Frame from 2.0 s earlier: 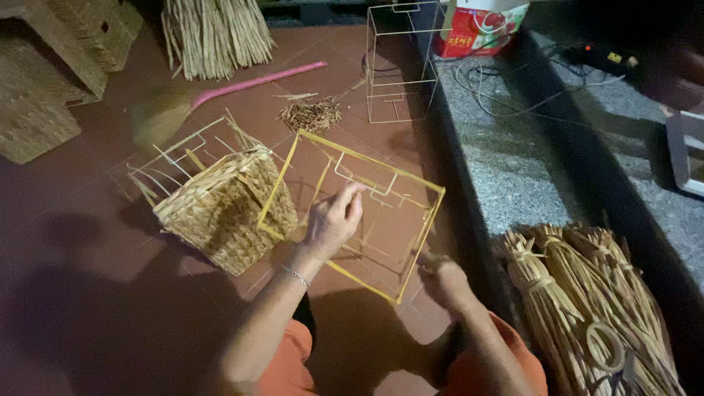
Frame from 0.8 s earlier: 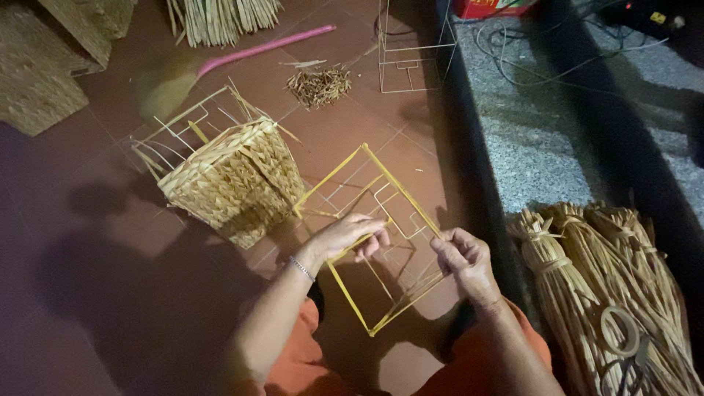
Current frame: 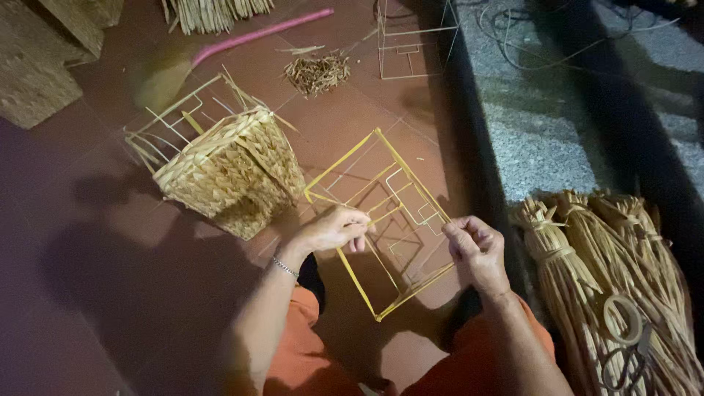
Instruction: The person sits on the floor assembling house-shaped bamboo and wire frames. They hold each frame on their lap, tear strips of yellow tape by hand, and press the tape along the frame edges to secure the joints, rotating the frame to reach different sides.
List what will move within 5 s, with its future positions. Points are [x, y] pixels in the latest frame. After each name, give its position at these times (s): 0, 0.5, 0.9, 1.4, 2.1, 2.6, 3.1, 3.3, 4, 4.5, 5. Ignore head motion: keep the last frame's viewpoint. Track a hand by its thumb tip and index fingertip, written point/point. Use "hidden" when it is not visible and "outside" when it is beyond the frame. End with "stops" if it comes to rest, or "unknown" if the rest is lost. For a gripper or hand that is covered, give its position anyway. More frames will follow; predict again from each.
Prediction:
yellow-taped wire frame: [383, 224] [388, 211] [397, 204] [395, 207] [394, 214] [394, 213] [394, 205] [388, 235] [393, 256] [405, 262] [399, 272]
left hand: [367, 229]/[370, 234] [368, 216]/[361, 204] [358, 218]/[362, 213] [358, 221]/[355, 222] [362, 221]/[360, 222] [369, 215]/[368, 225] [383, 217]/[361, 194] [389, 207]/[387, 178] [387, 231]/[384, 231] [389, 223]/[385, 224] [405, 235]/[397, 248]
right hand: [450, 228]/[448, 233] [460, 221]/[456, 225] [470, 221]/[464, 227] [470, 218]/[464, 223] [473, 216]/[468, 224] [472, 217]/[465, 224] [471, 220]/[464, 226] [456, 231]/[450, 238] [444, 228]/[451, 211] [446, 222]/[454, 191] [441, 234]/[437, 218]

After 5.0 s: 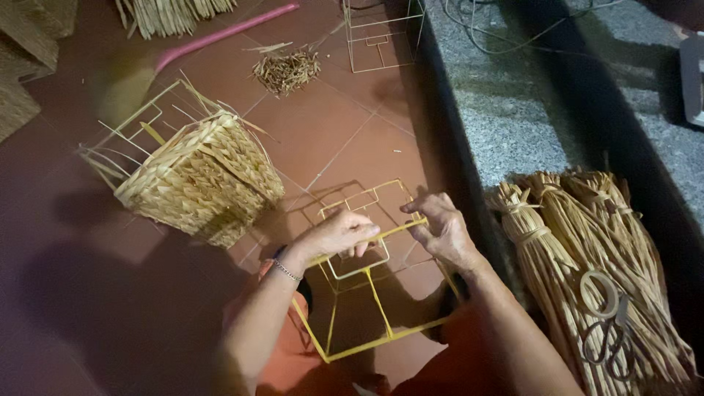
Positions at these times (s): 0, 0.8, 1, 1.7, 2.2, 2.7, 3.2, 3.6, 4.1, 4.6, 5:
yellow-taped wire frame: [374, 270] [358, 264] [358, 268] [359, 268] [369, 257] [378, 252] [385, 230] [379, 217] [372, 203] [389, 183] [387, 172]
left hand: [378, 231]/[371, 245] [373, 224]/[374, 207] [385, 218]/[383, 235] [384, 227]/[385, 221] [317, 229]/[319, 239] [336, 229]/[338, 219] [328, 203]/[328, 199] [301, 190]/[284, 172] [308, 202]/[325, 198] [361, 225]/[365, 225] [292, 188]/[296, 185]
right hand: [413, 227]/[408, 212] [401, 223]/[400, 183] [394, 233]/[396, 184] [394, 220]/[387, 215] [414, 199]/[409, 206] [426, 186]/[425, 172] [385, 236]/[389, 230] [384, 235]/[387, 236] [396, 202]/[396, 211] [421, 185]/[421, 192] [460, 176]/[454, 181]

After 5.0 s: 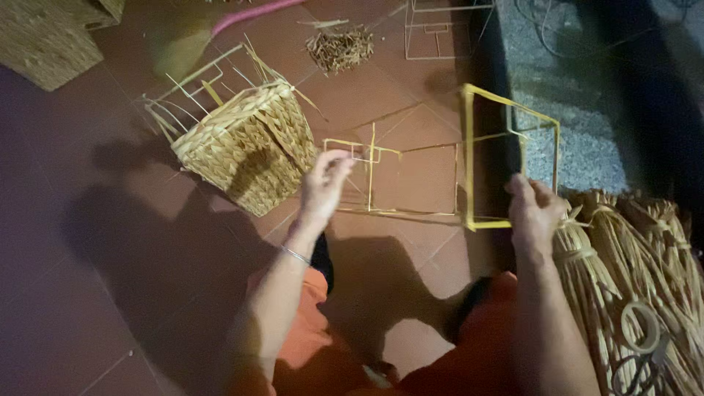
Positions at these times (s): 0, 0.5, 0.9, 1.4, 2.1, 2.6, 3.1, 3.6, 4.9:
yellow-taped wire frame: [440, 165] [421, 163] [406, 177] [428, 152] [420, 136] [403, 148] [435, 135] [452, 143] [404, 76]
partly woven straw basket: [242, 141] [242, 141] [242, 141] [242, 141] [242, 141] [242, 141] [242, 141] [242, 141] [218, 158]
left hand: [343, 166]/[347, 164] [359, 158]/[370, 156] [365, 158]/[369, 168] [366, 170]/[373, 164] [392, 164]/[412, 166] [390, 167]/[398, 173] [401, 175]/[407, 180] [393, 156]/[404, 186] [183, 174]/[145, 154]
right hand: [518, 180]/[510, 184] [525, 180]/[523, 196] [532, 185]/[524, 192] [543, 185]/[531, 193] [530, 188]/[519, 195] [513, 189]/[502, 196] [546, 192]/[528, 197] [548, 188]/[535, 203] [411, 79]/[407, 75]

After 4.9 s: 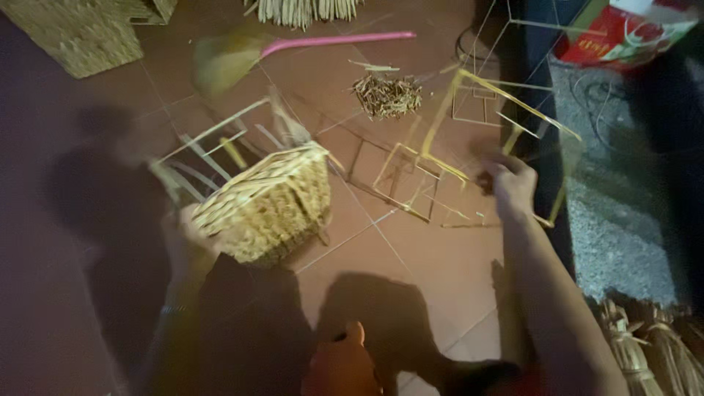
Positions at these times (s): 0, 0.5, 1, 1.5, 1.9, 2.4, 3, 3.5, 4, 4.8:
yellow-taped wire frame: [479, 154] [386, 146] [375, 145] stops
white wire frame: [512, 64] [512, 64] [512, 64] [512, 64] [512, 64] [537, 97] [505, 238] [479, 272] [472, 282] [535, 327]
partly woven straw basket: [255, 192] [229, 206] [240, 193] stops
left hand: [232, 221]/[196, 194] [266, 226]/[249, 208] [430, 250]/[430, 244] [526, 113]/[521, 90] [536, 57]/[535, 27] [561, 111]/[560, 111] [520, 257]/[512, 258] [497, 345]/[494, 319] [476, 374]/[483, 367] outside
right hand: [493, 163]/[487, 158] [404, 131]/[401, 128] [472, 151]/[477, 147] [550, 224]/[579, 203] [557, 225]/[580, 203] [552, 222]/[580, 204] [627, 276]/[612, 261] outside/[515, 354] outside outside

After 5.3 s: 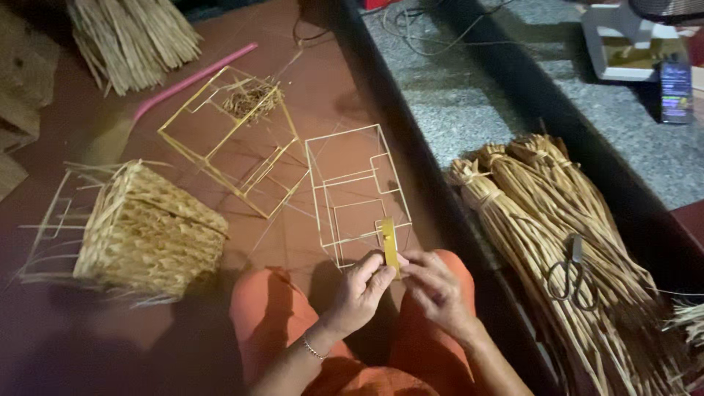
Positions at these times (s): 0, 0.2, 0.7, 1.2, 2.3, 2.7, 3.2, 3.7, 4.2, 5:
roll of yellow tape: [389, 246] [373, 259] [362, 265] [382, 279] [373, 245] [368, 247] [318, 259] [297, 254] [305, 256] [358, 255]
left hand: [392, 266]/[399, 263] [388, 287]/[386, 281] [387, 300]/[380, 284] [377, 291]/[374, 288] [369, 246]/[372, 245] [359, 247]/[363, 244] [328, 256]/[320, 262] [327, 247]/[304, 249] [329, 255]/[324, 252] [373, 250]/[370, 255]
right hand: [410, 283]/[403, 267] [416, 269]/[413, 255] [407, 273]/[404, 271] [413, 268]/[411, 264] [412, 224]/[413, 223] [413, 224]/[423, 217] [415, 226]/[424, 222] [416, 224]/[418, 222] [405, 228]/[404, 224] [425, 198]/[425, 188]

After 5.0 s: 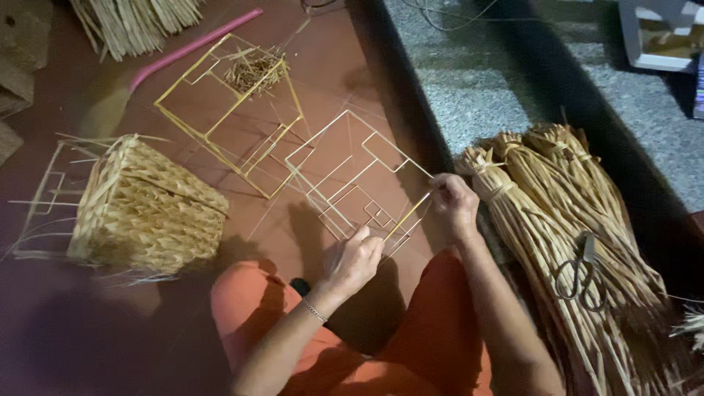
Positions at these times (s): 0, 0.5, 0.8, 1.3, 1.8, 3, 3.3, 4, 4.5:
white wire frame: [361, 181] [357, 184] [345, 197] [352, 190] [356, 193] [380, 192] [377, 192] [377, 194] [380, 189]
roll of yellow tape: [363, 247] [377, 257] [386, 256] [390, 251] [394, 278] [341, 238] [292, 239] [278, 220] [294, 235]
left hand: [380, 243]/[375, 248] [386, 244]/[383, 245] [405, 247]/[403, 248] [405, 257]/[400, 240] [392, 300]/[395, 289] [337, 243]/[336, 248] [303, 239]/[306, 240] [307, 215]/[296, 206] [317, 229]/[314, 230]
right hand: [436, 189]/[437, 179] [429, 183]/[422, 188] [416, 180]/[404, 189] [408, 229]/[401, 235] [417, 220]/[409, 230] [448, 225]/[446, 221] [451, 225]/[450, 220] [452, 224]/[451, 219] [461, 208]/[458, 203]

